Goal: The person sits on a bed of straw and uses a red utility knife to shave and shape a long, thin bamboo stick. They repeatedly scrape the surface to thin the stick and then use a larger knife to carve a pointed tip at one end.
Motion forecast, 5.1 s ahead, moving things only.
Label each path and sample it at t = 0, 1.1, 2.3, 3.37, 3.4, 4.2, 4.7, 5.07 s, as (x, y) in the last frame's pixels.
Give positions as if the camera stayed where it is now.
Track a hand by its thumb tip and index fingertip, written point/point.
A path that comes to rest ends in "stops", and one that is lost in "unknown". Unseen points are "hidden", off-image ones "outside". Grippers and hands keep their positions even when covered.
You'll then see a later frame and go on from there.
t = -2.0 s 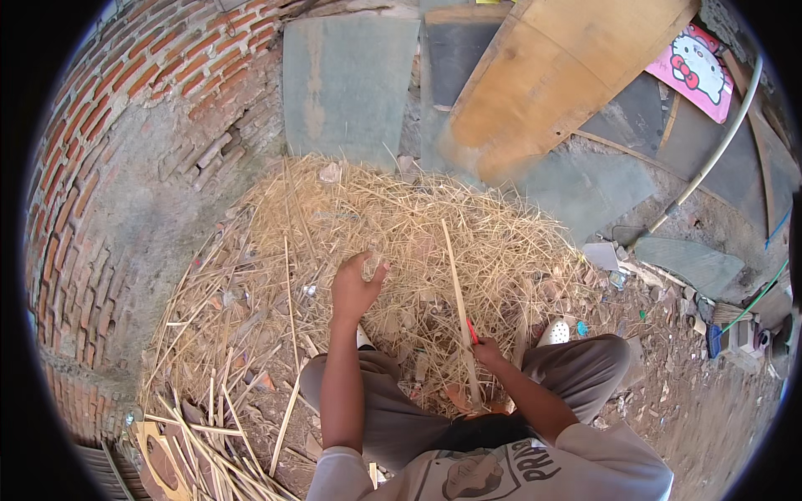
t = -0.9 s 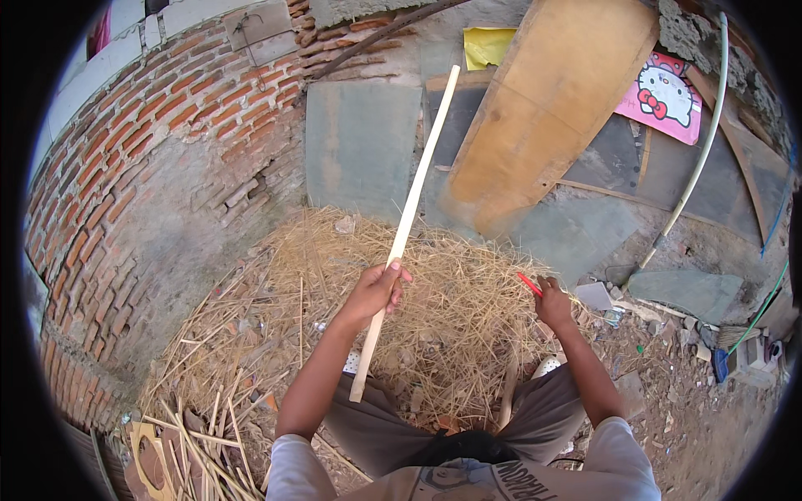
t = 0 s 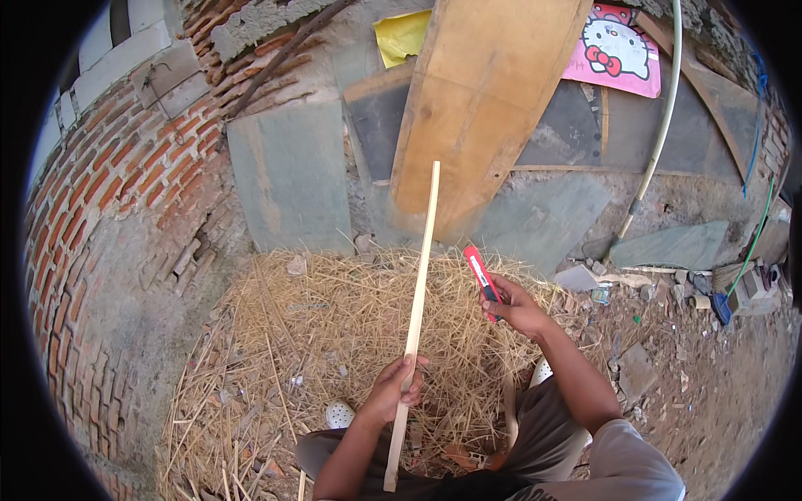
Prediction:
long thin bamboo strip: (415, 323) (420, 325) (419, 332) (439, 318) (440, 317) (443, 370) (422, 409) (409, 386)
red utility knife: (484, 281) (474, 276) (471, 298) (466, 323) (469, 320) (493, 297) (509, 275) (494, 315)
left hand: (407, 359)/(425, 362) (413, 367)/(429, 368) (408, 361)/(427, 360) (418, 380)/(416, 367) (418, 380)/(415, 365) (418, 445)/(416, 432) (402, 493)/(416, 485) (400, 428)/(417, 432)
right hand: (483, 298)/(478, 281) (482, 286)/(478, 289) (470, 309)/(473, 295) (454, 325)/(485, 319) (454, 326)/(485, 320) (476, 305)/(503, 306) (498, 275)/(516, 287) (496, 321)/(502, 310)

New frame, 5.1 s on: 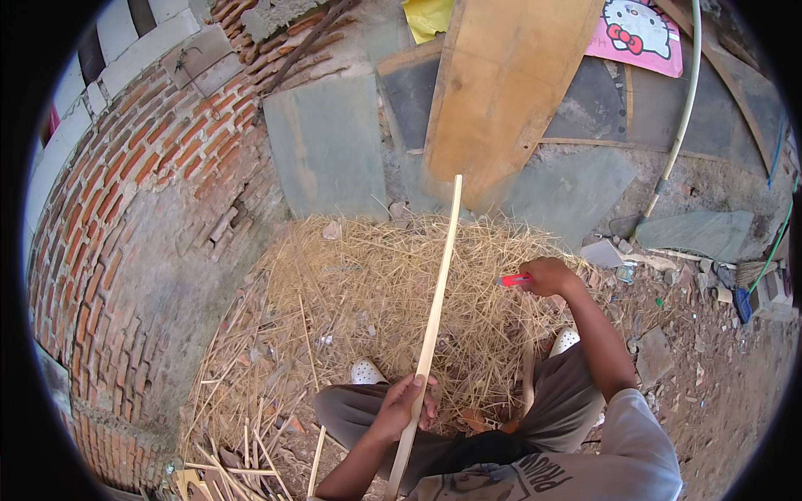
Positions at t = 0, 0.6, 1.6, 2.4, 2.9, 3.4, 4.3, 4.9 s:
long thin bamboo strip: (431, 336) (463, 308) (433, 317) (464, 341) (460, 347) (458, 358) (475, 367) (452, 367)
red utility knife: (518, 279) (496, 282) (487, 297) (492, 291) (484, 311) (486, 306) (516, 254) (478, 323)
left hand: (419, 376)/(435, 382) (447, 326)/(460, 344) (415, 379)/(433, 398) (451, 380)/(463, 398) (451, 383)/(460, 402) (445, 403)/(454, 422) (459, 426)/(459, 433) (440, 422)/(447, 433)
right hand: (518, 285)/(525, 275) (480, 294)/(508, 284) (472, 304)/(495, 301) (473, 304)/(501, 296) (467, 320)/(492, 307) (469, 317)/(494, 309) (503, 254)/(519, 259) (461, 338)/(485, 322)

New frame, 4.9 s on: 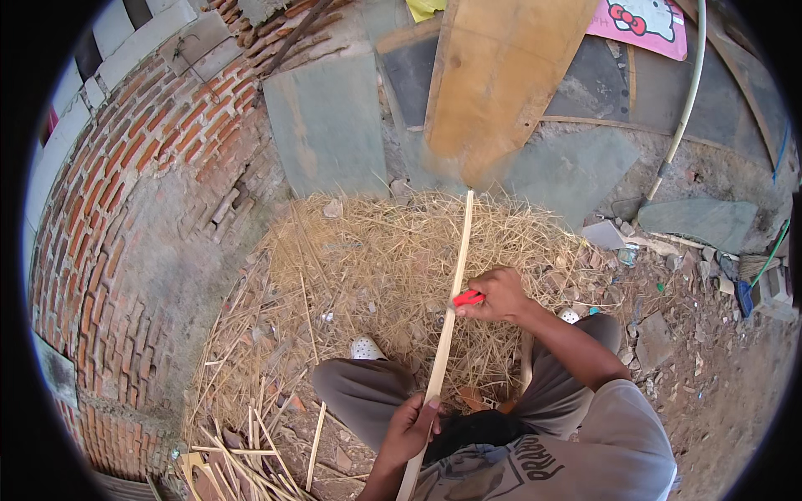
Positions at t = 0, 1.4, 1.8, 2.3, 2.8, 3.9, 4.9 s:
long thin bamboo strip: (445, 342) (471, 356) (430, 348) (453, 341) (457, 346) (485, 257) (518, 238)
red utility knife: (472, 298) (515, 226) (492, 263) (491, 262) (499, 238) (509, 240) (544, 214)
left hand: (432, 399)/(439, 409) (450, 423)/(452, 437) (425, 402)/(433, 400) (441, 400)/(437, 373) (441, 414)/(439, 385) (461, 321)/(470, 317) (398, 367)/(454, 349)
right hand: (455, 313)/(480, 298) (500, 224)/(518, 234) (473, 269)/(495, 269) (471, 270)/(497, 267) (483, 238)/(504, 246) (486, 236)/(487, 246) (530, 201)/(520, 214)

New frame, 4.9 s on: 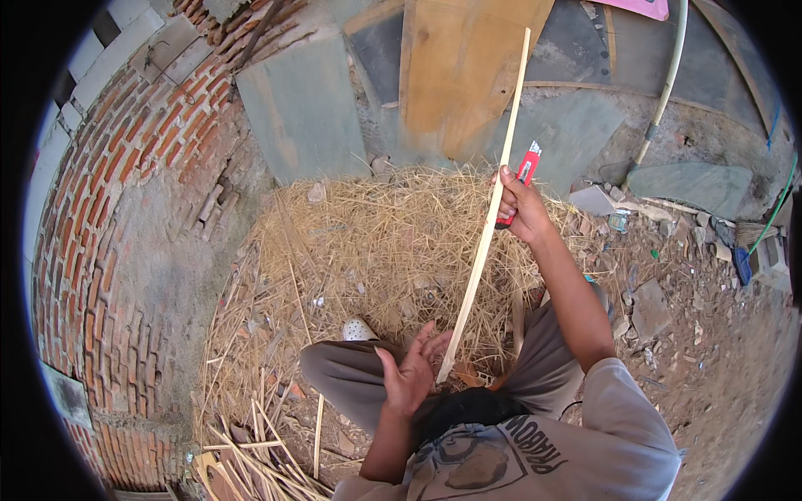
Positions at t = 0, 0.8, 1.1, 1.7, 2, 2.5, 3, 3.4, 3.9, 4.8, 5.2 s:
long thin bamboo strip: (495, 207) (522, 206) (520, 207) (524, 208) stops
red utility knife: (521, 180) (542, 175) (539, 176) (540, 177) (539, 177) stops
left hand: (378, 347)/(436, 325) (332, 330)/(407, 288) (328, 337)/(406, 294) (332, 357)/(404, 295) (327, 358)/(408, 297) (327, 350)/(418, 299) (336, 360)/(425, 305) (411, 369)/(439, 307) (372, 352)/(438, 313) (336, 345)/(304, 336) (323, 352)/(300, 353)
right hand: (506, 167)/(496, 181) (534, 155)/(523, 168) stops

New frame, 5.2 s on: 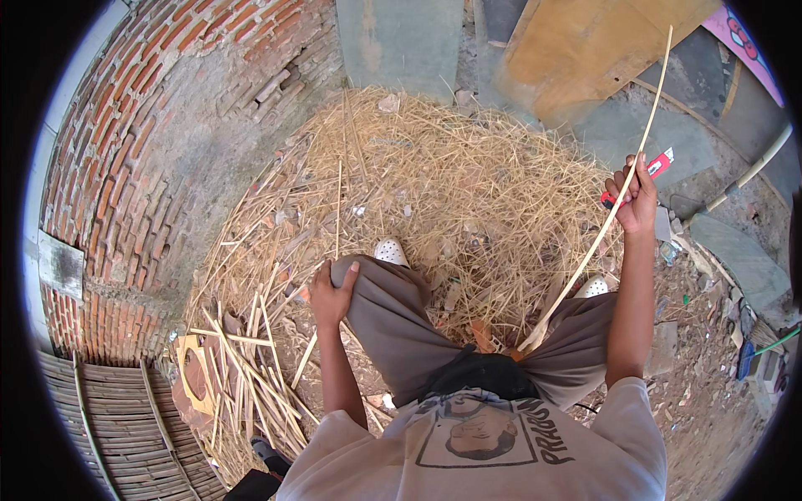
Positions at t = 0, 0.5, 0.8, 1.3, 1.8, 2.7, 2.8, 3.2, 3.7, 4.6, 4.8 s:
long thin bamboo strip: (623, 194) (606, 197) (588, 202) (581, 198) (494, 166) (512, 179) (512, 180) (538, 227) (533, 204) (544, 197) (548, 202)
red utility knife: (639, 178) (632, 175) (622, 178) (610, 177) (514, 235) (520, 227) (519, 228) (576, 174) (563, 191) (567, 191) (572, 193)
left hand: (357, 268)/(329, 261) (375, 289)/(337, 273) (497, 293)/(506, 284) (495, 292)/(502, 320) (466, 247)/(477, 259) (472, 266)/(482, 284) (473, 271)/(483, 289) (472, 333)/(479, 353) (462, 317)/(470, 336) (478, 320)/(480, 339) (469, 317)/(474, 336)
right hand: (642, 154)/(631, 163) (636, 153)/(622, 162) (623, 152)/(610, 160) (609, 153)/(592, 161) (495, 245)/(523, 240) (496, 242)/(527, 235) (498, 240)/(529, 233) (561, 171)/(576, 188) (534, 197)/(552, 206) (539, 187)/(551, 211) (553, 181)/(557, 206)

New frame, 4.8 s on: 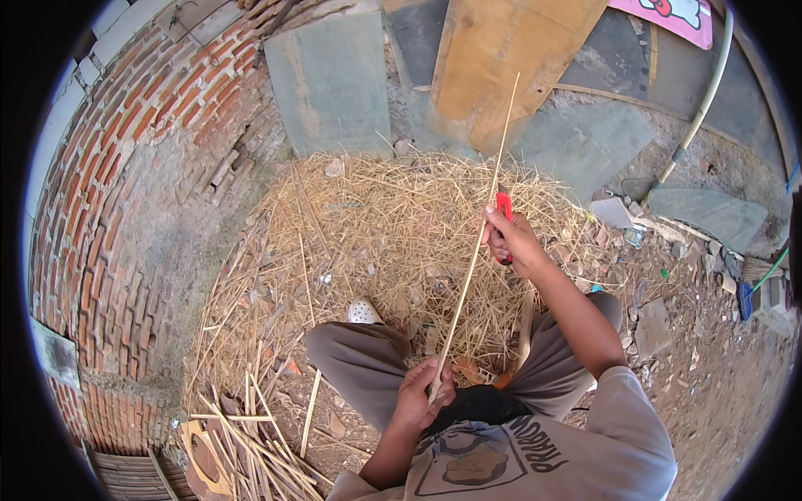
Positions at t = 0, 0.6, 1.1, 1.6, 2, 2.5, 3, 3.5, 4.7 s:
long thin bamboo strip: (481, 238) (482, 239) (422, 223) (428, 224) (440, 239) (458, 259) (433, 258) (424, 231) (442, 255)
red utility knife: (504, 222) (511, 215) (448, 313) (450, 304) (456, 289) (484, 229) (458, 290) (447, 304) (466, 260)
left hand: (433, 360)/(443, 375) (426, 360)/(437, 375) (414, 323)/(428, 330) (413, 322)/(428, 332) (418, 332)/(433, 342) (425, 368)/(440, 382) (411, 354)/(425, 363) (414, 329)/(427, 338) (420, 358)/(436, 373)
right hand: (483, 216)/(493, 238) (501, 196)/(499, 224) (432, 333)/(462, 307) (433, 321)/(465, 296) (437, 306)/(469, 289) (464, 233)/(495, 241) (437, 306)/(469, 292) (431, 324)/(461, 304) (444, 277)/(476, 267)

